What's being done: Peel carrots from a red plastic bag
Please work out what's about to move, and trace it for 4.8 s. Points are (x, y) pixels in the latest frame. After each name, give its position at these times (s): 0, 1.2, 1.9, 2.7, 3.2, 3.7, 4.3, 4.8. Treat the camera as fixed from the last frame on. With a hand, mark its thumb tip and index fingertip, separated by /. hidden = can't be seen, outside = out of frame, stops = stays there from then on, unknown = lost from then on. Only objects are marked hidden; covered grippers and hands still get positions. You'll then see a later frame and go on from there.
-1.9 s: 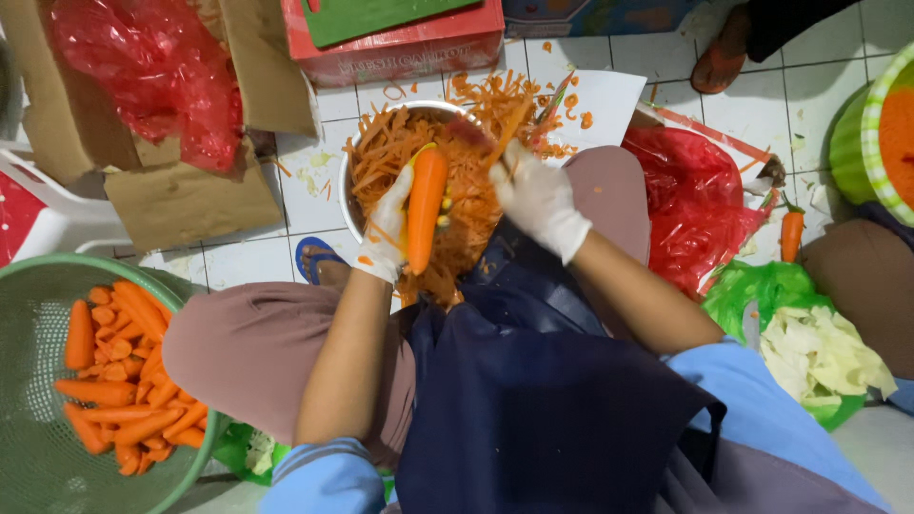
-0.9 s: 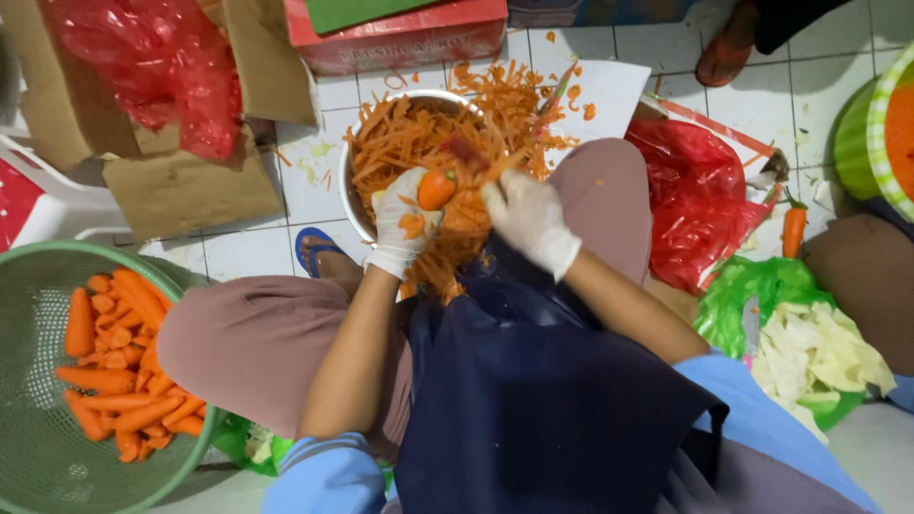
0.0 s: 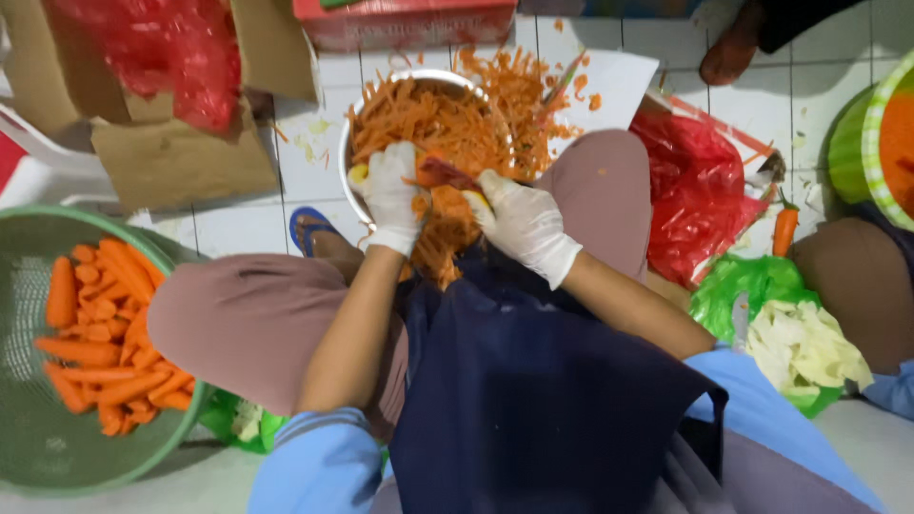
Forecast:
red vegetable peeler: (454, 177) (456, 168) (486, 136) (455, 182) (473, 193) (513, 131) (485, 148) (505, 127)
thick carrot: (420, 176) (425, 174) (440, 187) (433, 188) (397, 166) (457, 195) (438, 182) (441, 175)
left hand: (418, 186)/(417, 173) (453, 200)/(441, 177) (455, 209)/(453, 180) (447, 201)/(440, 184) (355, 149)/(386, 140) (463, 213)/(471, 191) (461, 223)/(447, 176) (428, 209)/(432, 182)
right hand: (474, 205)/(487, 192) (469, 189)/(482, 186) (491, 168)/(505, 163) (473, 199)/(493, 196) (455, 193)/(458, 182) (489, 157)/(501, 146) (500, 174)/(509, 160) (510, 165)/(521, 150)

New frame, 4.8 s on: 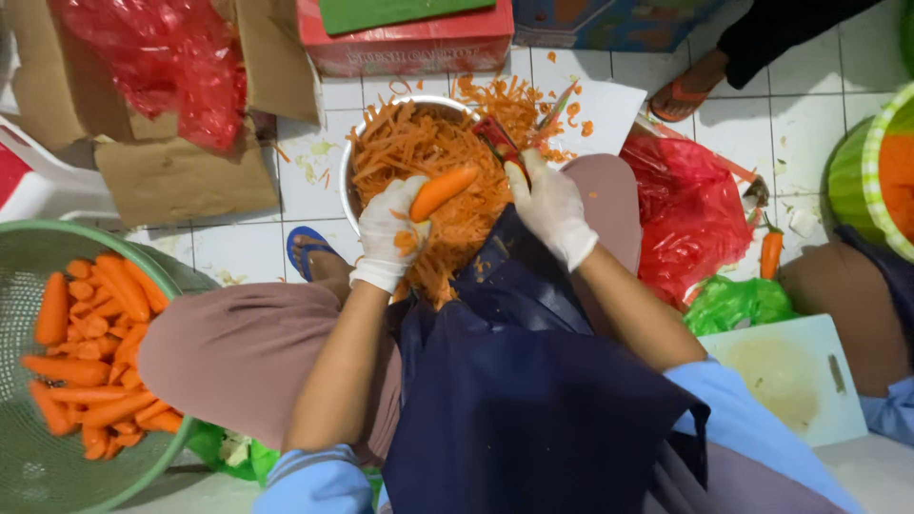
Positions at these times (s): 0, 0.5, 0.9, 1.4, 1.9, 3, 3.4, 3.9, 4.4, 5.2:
red vegetable peeler: (503, 147) (484, 164) (489, 205) (643, 210) (890, 159) (673, 191) (623, 198) (699, 219) (526, 204) (503, 138)
thick carrot: (440, 191) (442, 196) (463, 177) (628, 178) outside hidden hidden hidden hidden hidden
tapered carrot: hidden hidden hidden hidden hidden hidden hidden (673, 198) (476, 194) (465, 199)
left hand: (426, 225)/(430, 198) (436, 224)/(435, 197) (465, 177)/(471, 172) (526, 212)/(537, 201) (500, 205)/(507, 197) (461, 214)/(459, 207) (470, 211)/(474, 203) (553, 165)/(559, 156) (480, 151)/(495, 171) (466, 151)/(484, 161)
right hand: (508, 183)/(517, 168) (491, 190)/(501, 175) (458, 227)/(469, 215) (626, 205)/(627, 201) outside (604, 211)/(612, 216) (615, 221)/(615, 221) (671, 213)/(693, 203) (507, 232)/(528, 207) (503, 171)/(513, 164)

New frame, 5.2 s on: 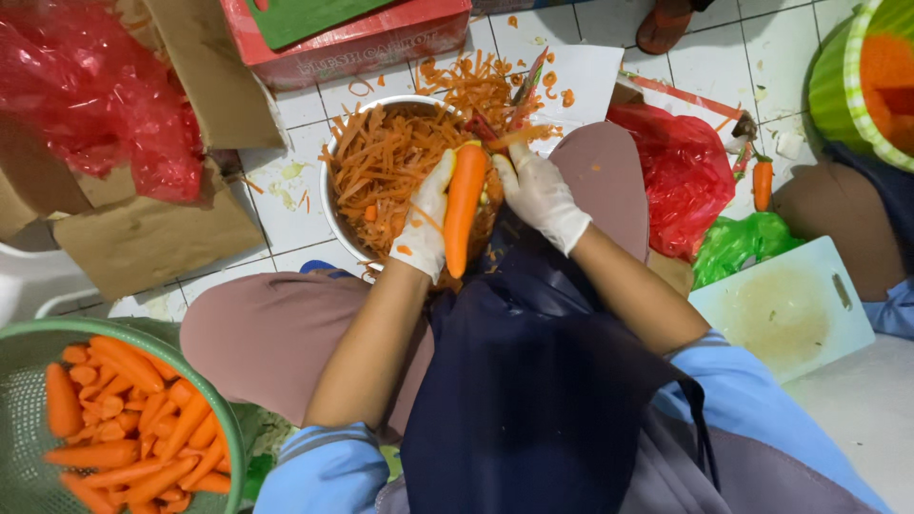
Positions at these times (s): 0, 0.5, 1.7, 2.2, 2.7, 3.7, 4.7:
red vegetable peeler: (490, 136) (468, 136) (451, 163) (456, 159) (466, 146) (450, 134) (418, 228)
tapered carrot: (463, 206) (436, 200) (412, 214) (416, 205) (416, 208) (416, 207) (404, 203)
left hand: (454, 158)/(473, 161) (427, 155)/(438, 144) (412, 155)/(417, 143) (416, 157)/(415, 147) (401, 163)/(410, 146) (408, 165)/(423, 165) (398, 161)/(420, 172)
right hand: (497, 171)/(504, 160) (477, 171)/(482, 161) (460, 193)/(474, 189) (464, 194)/(483, 190) (474, 184)/(482, 170) (460, 170)/(472, 172) (440, 249)/(448, 240)

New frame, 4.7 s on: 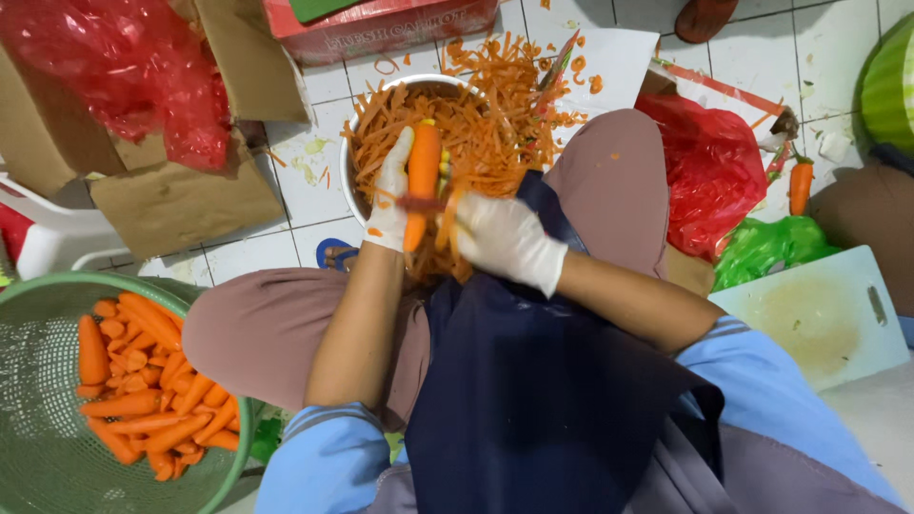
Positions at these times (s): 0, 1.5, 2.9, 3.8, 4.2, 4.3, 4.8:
red vegetable peeler: (433, 207) (445, 169) (449, 208) (480, 121) (507, 112) (490, 147) (489, 145)
tapered carrot: (421, 183) (421, 180) (435, 188) (442, 198) (443, 194) (440, 181) (445, 189)
left hand: (418, 139)/(439, 152) (409, 143)/(435, 151) (419, 150)/(451, 156) (438, 153)/(451, 139) (472, 204)/(455, 159) (477, 200)/(456, 162) (460, 198)/(447, 177)
right hand: (454, 229)/(462, 221) (455, 200)/(477, 200) (457, 227)/(475, 220) (474, 156)/(492, 142) (499, 157)/(508, 153) (490, 177)/(496, 172) (485, 182)/(497, 168)

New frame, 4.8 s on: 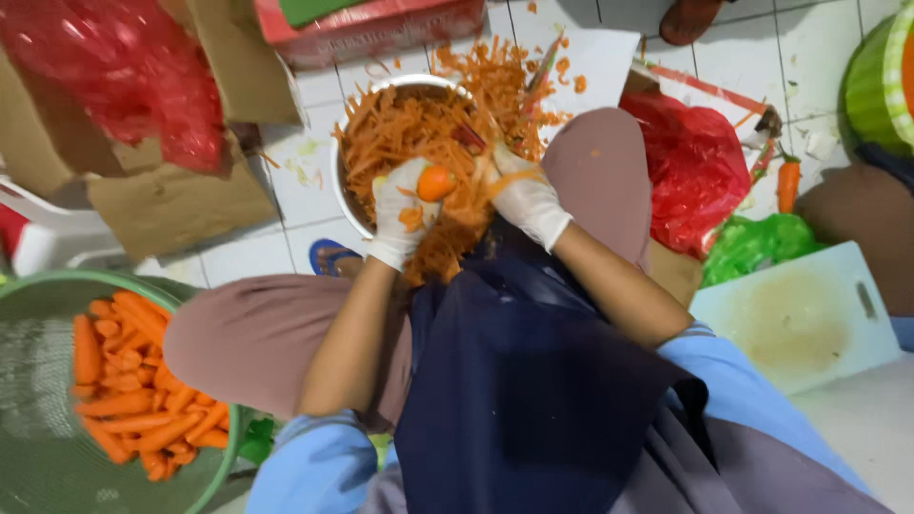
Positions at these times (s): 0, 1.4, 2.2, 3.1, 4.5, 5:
red vegetable peeler: (473, 140) (467, 149) (468, 140) (445, 150) (500, 127) (468, 147)
tapered carrot: (431, 184) (411, 186) (429, 187) (420, 209) (436, 185) (423, 179)
left hand: (446, 192)/(433, 172) (414, 196)/(410, 183) (446, 192)/(435, 178) (407, 161)/(432, 145) (466, 214)/(450, 182) (445, 209)/(430, 180)
right hand: (469, 176)/(481, 163) (462, 184)/(474, 167) (464, 171)/(479, 164) (467, 172)/(472, 164) (495, 159)/(505, 152) (465, 161)/(475, 147)

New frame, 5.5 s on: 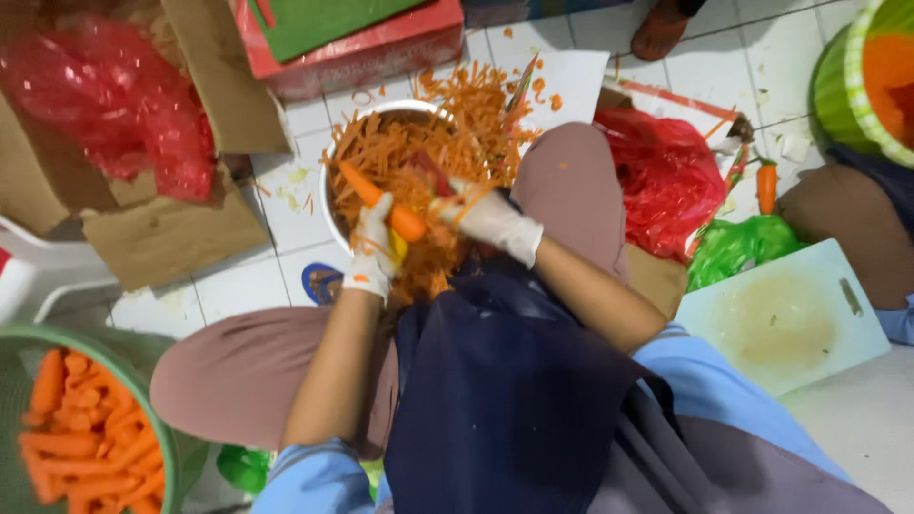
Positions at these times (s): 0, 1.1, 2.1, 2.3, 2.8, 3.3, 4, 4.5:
red vegetable peeler: (436, 177) (654, 36) hidden hidden (658, 162) (448, 206) (428, 165) (408, 234)
tapered carrot: (383, 201) outside hidden hidden hidden hidden hidden hidden
slender carrot: hidden hidden hidden hidden (592, 131) (390, 177) (415, 212) (383, 204)
left hand: (398, 189)/(379, 198) (437, 189)/(446, 182) (432, 199)/(437, 195) (442, 188)/(449, 185) (472, 173)/(480, 163) (349, 148)/(383, 145) (393, 156)/(403, 162) (364, 172)/(381, 178)
right hand: (433, 220)/(432, 195) outside/(640, 10) (589, 161)/(597, 171) (598, 177)/(607, 178) (598, 167)/(638, 142) (452, 241)/(450, 209) (431, 194)/(438, 172) (415, 244)/(409, 226)

